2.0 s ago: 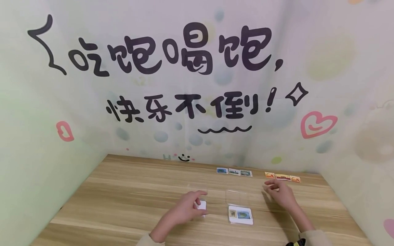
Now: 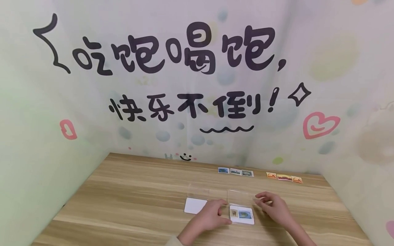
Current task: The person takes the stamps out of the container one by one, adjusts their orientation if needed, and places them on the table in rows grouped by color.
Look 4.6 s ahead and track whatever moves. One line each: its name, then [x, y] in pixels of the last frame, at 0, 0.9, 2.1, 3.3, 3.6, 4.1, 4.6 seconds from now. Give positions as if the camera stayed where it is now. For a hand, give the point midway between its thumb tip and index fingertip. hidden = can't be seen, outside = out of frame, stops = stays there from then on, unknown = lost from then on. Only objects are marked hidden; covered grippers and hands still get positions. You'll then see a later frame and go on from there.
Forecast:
right hand: [254, 199] [251, 206] [250, 211] stops

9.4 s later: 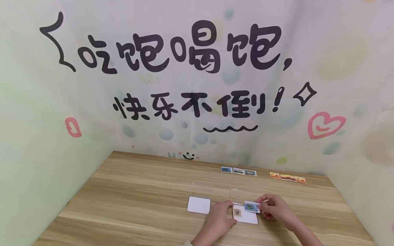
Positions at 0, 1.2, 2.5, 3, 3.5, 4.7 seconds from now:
blue and green postage stamp: [252, 207] [250, 202] [248, 197] [247, 194] [246, 192] [244, 188]
right hand: [256, 204] [255, 199] [252, 195] [252, 192] [251, 190] [249, 186]

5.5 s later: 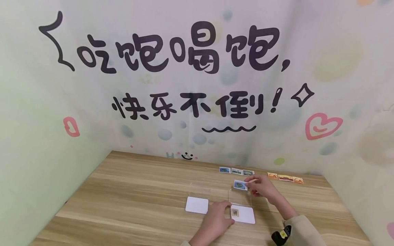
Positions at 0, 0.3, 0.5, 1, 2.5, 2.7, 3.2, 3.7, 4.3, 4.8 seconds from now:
blue and green postage stamp: [240, 185] [239, 184] [240, 183] [239, 183] [237, 180] [236, 180] [235, 179] [234, 178] stops
right hand: [244, 184] [244, 183] [244, 182] [244, 181] [241, 178] [241, 178] [240, 178] [239, 177] stops

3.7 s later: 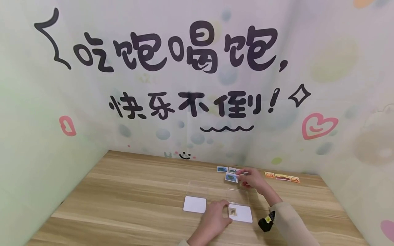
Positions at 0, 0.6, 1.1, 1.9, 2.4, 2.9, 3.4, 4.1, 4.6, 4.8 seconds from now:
blue and green postage stamp: [231, 178] [230, 177] [230, 176] [229, 174] [227, 174] [226, 173] [225, 173] [224, 172] stops
right hand: [236, 176] [236, 176] [235, 175] [233, 173] [232, 172] [231, 172] [230, 172] [228, 170] stops

